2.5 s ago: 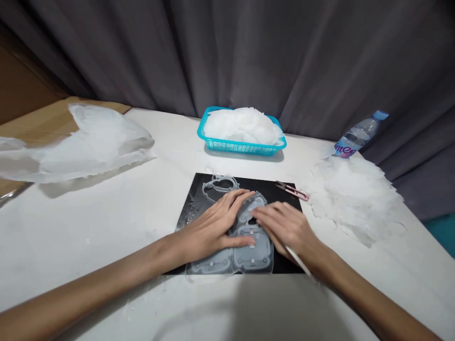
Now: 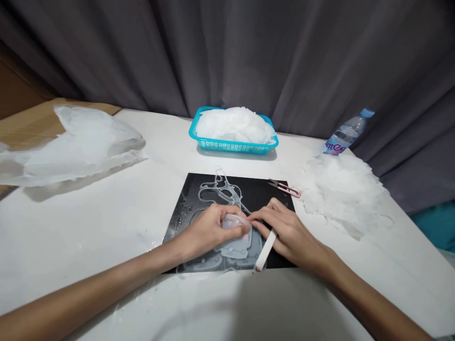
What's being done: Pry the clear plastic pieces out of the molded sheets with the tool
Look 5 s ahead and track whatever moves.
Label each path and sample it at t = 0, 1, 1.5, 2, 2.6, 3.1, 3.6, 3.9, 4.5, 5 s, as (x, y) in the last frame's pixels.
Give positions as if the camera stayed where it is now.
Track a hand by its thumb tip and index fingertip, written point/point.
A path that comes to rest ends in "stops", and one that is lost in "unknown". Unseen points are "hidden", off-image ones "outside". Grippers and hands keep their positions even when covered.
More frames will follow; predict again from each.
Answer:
white flat prying tool: (267, 249) (276, 232) (278, 220) (275, 228) (281, 219) (283, 233) (280, 231) (281, 237) (277, 235) (273, 232)
clear molded plastic sheet frame: (222, 216) (227, 214) (229, 208) (233, 208) (233, 204) (224, 225) stops
clear plastic piece: (235, 236) (242, 227) (241, 232) (246, 238) (246, 232) (250, 221) (249, 224) (247, 222) (242, 214) (245, 209)
left hand: (253, 225)/(247, 231) (256, 219)/(250, 225) (253, 223)/(252, 226) (248, 232)/(255, 230) (247, 223)/(249, 223) (245, 213)/(245, 213) (245, 210)/(245, 213) (244, 213)/(249, 215) (237, 194)/(240, 196) (250, 235)/(248, 198)
right hand: (257, 225)/(248, 223) (262, 221)/(261, 222) (258, 221)/(260, 226) (258, 225)/(263, 229) (267, 203)/(264, 201) (262, 219)/(262, 219) (262, 215)/(261, 214) (263, 216)/(261, 216) (261, 213)/(259, 205) (261, 211)/(256, 204)

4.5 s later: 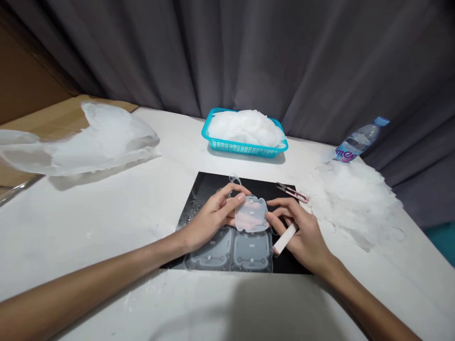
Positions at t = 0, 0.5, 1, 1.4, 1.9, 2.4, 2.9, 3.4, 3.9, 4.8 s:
white flat prying tool: (286, 238) (281, 235) (277, 234) (283, 237) (279, 243) (270, 238) (266, 229) (271, 220) (268, 221) (302, 221)
clear molded plastic sheet frame: (232, 225) (232, 225) (232, 225) (232, 225) (232, 225) (232, 225) (232, 225) (232, 225) (232, 225) (243, 194)
clear plastic piece: (251, 214) (254, 210) (255, 211) (253, 206) (248, 203) (248, 200) (231, 126) (223, 99) hidden hidden
clear plastic piece: (252, 251) (252, 251) (252, 251) (252, 251) (252, 251) (252, 251) (252, 251) (252, 251) (252, 251) (256, 222)
left hand: (248, 194)/(249, 197) (259, 236)/(258, 199) (258, 229)/(258, 197) (254, 208)/(251, 195) (249, 203)/(253, 195) (251, 199)/(254, 197) (231, 122)/(234, 125) (226, 86)/(223, 84) (223, 95)/(226, 95) (250, 226)/(259, 212)
right hand: (270, 215)/(268, 207) (269, 213)/(265, 205) (267, 214)/(261, 209) (267, 215)/(262, 204) (264, 219)/(265, 200) (260, 226)/(261, 206) (260, 217)/(265, 222) (265, 209)/(272, 214) (266, 205)/(271, 209) (287, 208)/(270, 218)

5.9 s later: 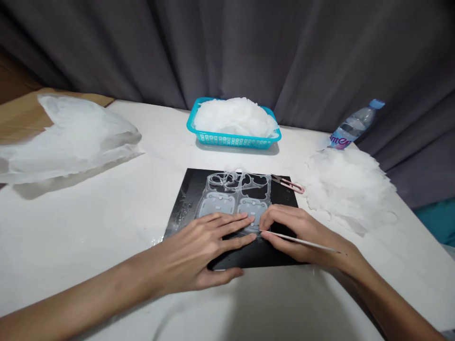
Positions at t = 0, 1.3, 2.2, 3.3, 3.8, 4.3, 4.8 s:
white flat prying tool: (302, 242) (301, 259) (290, 244) (314, 260) (280, 231) (278, 249) (279, 242)
clear molded plastic sheet frame: (237, 194) (239, 193) (236, 193) (238, 188) (232, 186) (239, 187) (235, 186)
clear plastic piece: (252, 214) (253, 212) (250, 207) (251, 211) (250, 193) (244, 204) (241, 206)
clear plastic piece: (217, 207) (220, 206) (220, 202) (220, 222) (221, 219) hidden hidden
left hand: (239, 275)/(258, 237) (240, 269)/(259, 235) (240, 254)/(253, 237) (252, 201)/(242, 215) (246, 199)/(240, 217) (247, 199)/(248, 207) (253, 213)/(255, 207)
right hand: (264, 235)/(264, 237) (265, 240)/(264, 243) (268, 214)/(257, 203) (279, 221)/(259, 210) (259, 207)/(256, 210) (254, 224)/(248, 227) (254, 219)/(253, 220)

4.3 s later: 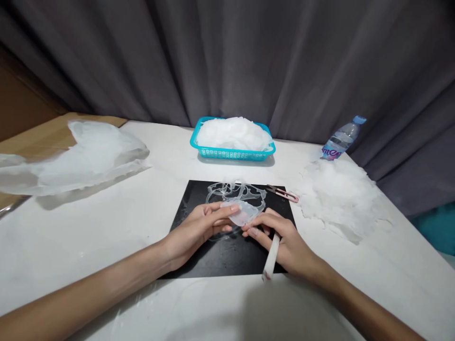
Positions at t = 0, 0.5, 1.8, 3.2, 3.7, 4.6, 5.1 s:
white flat prying tool: (272, 256) (273, 249) (284, 251) (291, 239) (271, 238) (279, 260) (275, 252)
clear molded plastic sheet frame: (235, 197) (232, 196) (237, 202) (241, 204) (239, 202) (234, 209) (238, 206)
clear plastic piece: (240, 213) (238, 215) (238, 231) (237, 235) (239, 245) (240, 257) (247, 251)
left hand: (243, 207)/(244, 216) (248, 220)/(251, 215) (251, 228)/(248, 226) (254, 240)/(247, 232) (250, 255)/(248, 248) (253, 245)/(247, 256) (246, 245)/(253, 248)
right hand: (249, 231)/(244, 234) (250, 226)/(249, 228) (255, 238)/(253, 235) (267, 230)/(256, 217) (254, 224)/(250, 222) (257, 243)/(255, 240) (257, 226)/(253, 220)

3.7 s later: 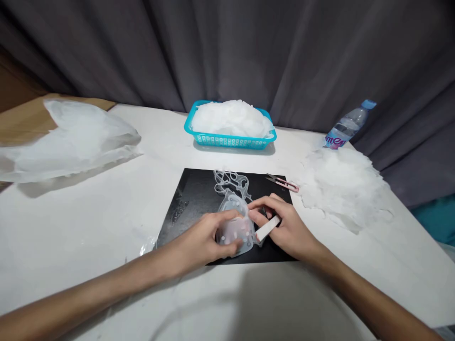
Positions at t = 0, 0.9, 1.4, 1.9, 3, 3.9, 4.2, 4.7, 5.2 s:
white flat prying tool: (268, 228) (276, 251) (272, 242) (281, 240) (266, 244) (276, 242) (272, 250) (283, 211) (269, 266)
clear molded plastic sheet frame: (235, 191) (230, 198) (234, 195) (233, 188) (230, 193) (230, 193) (230, 196) (238, 201) (227, 197)
clear plastic piece: (235, 235) (235, 248) (243, 241) (238, 227) (232, 234) (232, 238) (231, 246) (229, 232) (230, 231)
clear plastic piece: (233, 208) (239, 212) (241, 209) (242, 201) (236, 202) (238, 205) (242, 209) (248, 216) (244, 211)
left hand: (246, 245)/(244, 238) (249, 236)/(243, 246) (242, 235)/(249, 238) (243, 208)/(240, 217) (255, 241)/(245, 234) (255, 235)/(246, 239) (256, 248)/(249, 254) (249, 236)/(242, 233) (245, 236)/(246, 234)
right hand: (251, 214)/(247, 212) (253, 233)/(251, 231) (254, 216)/(249, 210) (251, 229)/(251, 207) (261, 216)/(255, 202) (253, 234)/(254, 237) (257, 229)/(261, 236) (274, 204)/(274, 207) (249, 236)/(247, 230)

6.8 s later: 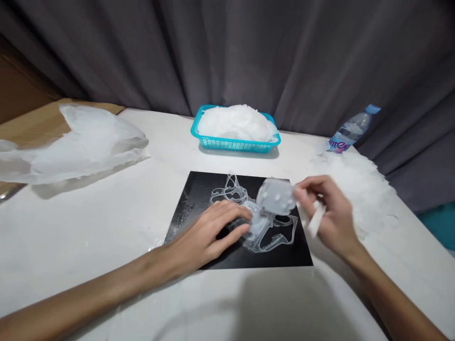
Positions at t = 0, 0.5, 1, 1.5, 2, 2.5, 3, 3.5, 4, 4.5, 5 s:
white flat prying tool: (316, 219) (379, 173) (289, 243) (283, 249) (285, 259) (281, 270) (279, 275) (270, 273) (313, 225) (300, 275) (306, 260)
clear molded plastic sheet frame: (250, 216) (250, 210) (235, 202) (233, 203) (235, 204) (235, 205) (236, 204) (237, 202) (249, 208) (238, 199) (248, 213)
clear plastic piece: (254, 224) (252, 216) (245, 213) (245, 214) (247, 214) (247, 214) (247, 214) (245, 212) (273, 193) (247, 207) (230, 239)
left hand: (245, 229)/(253, 223) (242, 230)/(250, 219) (236, 261)/(245, 231) (236, 259)/(245, 237) (235, 257)/(247, 234) (235, 263)/(246, 237) (235, 261)/(246, 237) (242, 230)/(233, 241) (243, 225)/(238, 237) (232, 211)/(238, 245) (246, 233)/(239, 234)
right hand: (299, 189)/(301, 189) (383, 158)/(372, 156) (254, 230)/(252, 229) (252, 244)/(248, 239) (253, 244)/(247, 243) (251, 244)/(246, 246) (248, 242)/(246, 241) (249, 235)/(243, 219) (295, 193)/(286, 189) (264, 240)/(250, 229) (275, 218)/(259, 215)

